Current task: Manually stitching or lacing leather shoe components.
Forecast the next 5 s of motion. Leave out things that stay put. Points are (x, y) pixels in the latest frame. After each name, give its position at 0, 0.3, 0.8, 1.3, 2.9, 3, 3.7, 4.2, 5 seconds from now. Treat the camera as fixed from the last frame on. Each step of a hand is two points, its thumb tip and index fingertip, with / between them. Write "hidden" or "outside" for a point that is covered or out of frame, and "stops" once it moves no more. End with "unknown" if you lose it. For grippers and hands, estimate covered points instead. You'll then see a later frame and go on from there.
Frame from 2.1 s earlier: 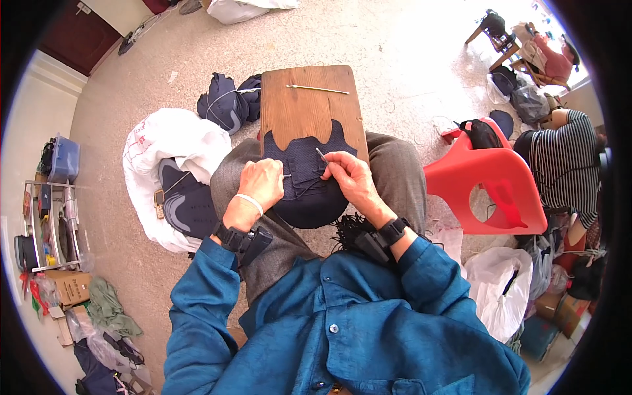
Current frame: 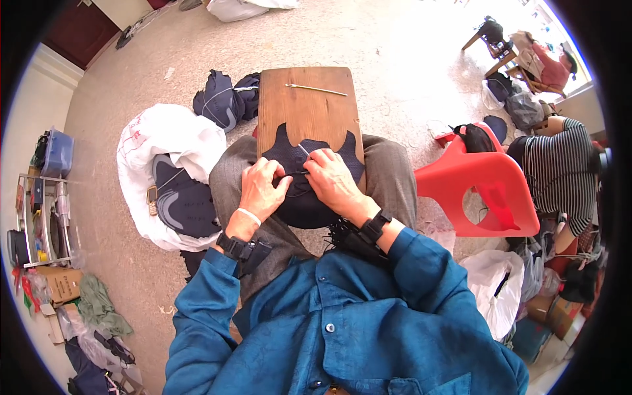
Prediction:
black shoelace with shiny tips: (298, 178) (301, 180) (301, 183) (302, 184) (319, 184) (322, 183) (307, 180) stops
left hand: (285, 176)/(281, 176) (292, 175)/(289, 173) (294, 175)/(291, 175) (290, 173)/(290, 172) (307, 176)/(299, 169) (315, 178)/(308, 170) (299, 166)/(297, 167) (280, 165)/(278, 164) (285, 154)/(287, 149)
right hand: (308, 177)/(309, 170) (308, 176)/(309, 172) (309, 183)/(307, 173) (315, 180)/(313, 172) (338, 166)/(338, 157) (336, 165)/(336, 156) (331, 166)/(331, 152) (328, 166)/(332, 169) (329, 156)/(324, 153)

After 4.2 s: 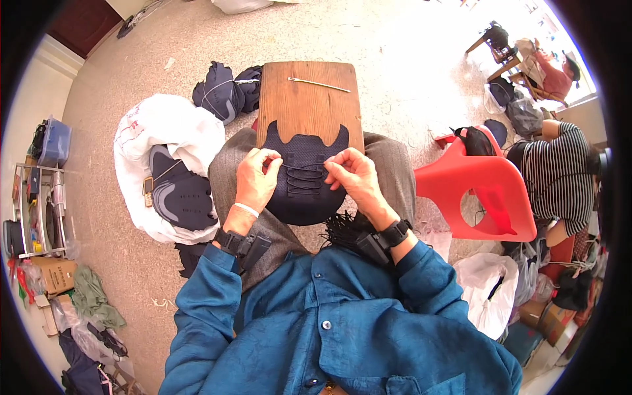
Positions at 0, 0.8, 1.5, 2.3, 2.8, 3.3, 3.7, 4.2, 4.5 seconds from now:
black shoelace with shiny tips: (304, 177) (305, 177) (309, 178) (318, 171) (317, 174) (313, 171) (307, 174) stops
left hand: (279, 160)/(277, 159) (284, 148)/(286, 143) (294, 164)/(293, 158) (313, 167)/(313, 160) (313, 166)/(313, 159) (303, 161)/(301, 160) (296, 152)/(294, 153) (292, 145)/(289, 147) (291, 145)/(289, 147)
right hand: (327, 163)/(332, 166) (329, 152)/(324, 149) (338, 171)/(338, 167) (334, 167)/(335, 166) (331, 162)/(328, 158) (337, 161)/(332, 153) (327, 165)/(326, 157) (332, 165)/(330, 158) (334, 171)/(332, 163)

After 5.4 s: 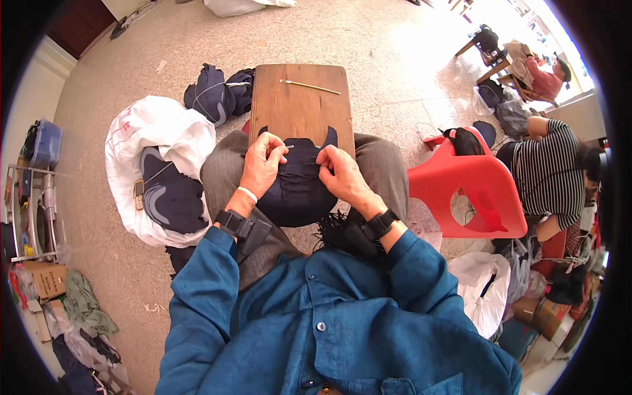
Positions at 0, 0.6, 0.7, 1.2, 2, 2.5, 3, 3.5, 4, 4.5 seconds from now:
black shoelace with shiny tips: (298, 178) (299, 179) (299, 179) (284, 183) (303, 183) (310, 179) (312, 180) (304, 182) (300, 184) (296, 185)
left hand: (284, 146)/(282, 147) (284, 167)/(279, 159) (278, 174)/(275, 169) (277, 180)/(274, 175) (292, 195)/(289, 191) (311, 195)/(309, 191) (311, 193)/(307, 191) (288, 199)/(286, 194) (288, 199)/(282, 197) (282, 201)/(279, 196)
right hand: (324, 167)/(323, 162) (328, 152)/(326, 155) (337, 155)/(334, 158) (297, 185)/(294, 180) (329, 181)/(326, 178) (326, 181)/(322, 176) (325, 181)/(321, 176) (327, 181)/(322, 175) (326, 183)/(321, 175) (317, 193)/(316, 186)

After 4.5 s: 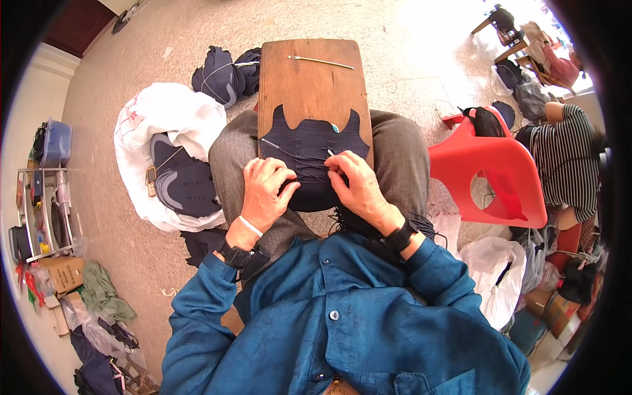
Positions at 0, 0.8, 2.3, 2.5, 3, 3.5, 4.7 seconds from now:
black shoelace with shiny tips: (309, 166) (315, 156) (321, 155) (322, 155) (315, 153) stops
left hand: (295, 183)/(292, 178) (299, 163)/(299, 158) (307, 162)/(306, 159) (307, 161)/(305, 158) (293, 157)/(292, 155) (293, 154)/(289, 150) (304, 132)/(292, 138)
right hand: (332, 174)/(331, 166) (305, 135)/(302, 100) (348, 153)/(345, 146) (349, 153)/(346, 145) (351, 152)/(347, 145) (345, 155)/(343, 149) (342, 148)/(341, 144)

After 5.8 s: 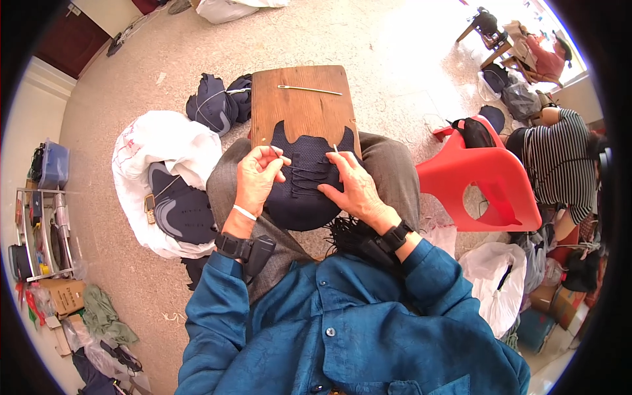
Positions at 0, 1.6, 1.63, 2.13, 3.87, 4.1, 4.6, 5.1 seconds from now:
black shoelace with shiny tips: (308, 176) (293, 175) (294, 174) (294, 173) (301, 176) (299, 175) (307, 177) (314, 178)
left hand: (281, 158)/(283, 153) (274, 168)/(275, 168) (274, 168)/(275, 167) (285, 166)/(284, 163) (285, 176)/(285, 163) (287, 176)/(287, 166) (282, 171)/(284, 164) (311, 168)/(312, 163)
right hand: (323, 188)/(331, 155) (308, 169)/(303, 157) (307, 170)/(302, 158) (306, 173)/(301, 160) (317, 170)/(317, 164) (306, 169)/(310, 164) (327, 167)/(330, 165) (321, 169)/(324, 164)

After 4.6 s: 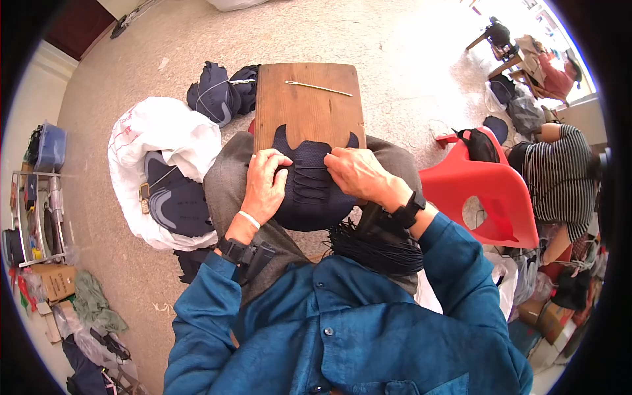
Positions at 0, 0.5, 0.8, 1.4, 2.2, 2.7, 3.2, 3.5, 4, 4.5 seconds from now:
left hand: (284, 171)/(287, 164) (315, 170)/(316, 165) (316, 171)/(318, 169) (315, 172)/(317, 167) (299, 168)/(301, 167) (300, 171)/(302, 169) (305, 171)/(305, 170) (302, 170)/(302, 170) (307, 171)/(305, 169) (300, 170)/(297, 171)
right hand: (331, 170)/(335, 168) (325, 172)/(329, 167) (323, 173)/(331, 167) (334, 169)/(336, 166) (335, 172)/(333, 164) (333, 176)/(332, 164) (325, 183)/(326, 164) (323, 184)/(324, 163) stops

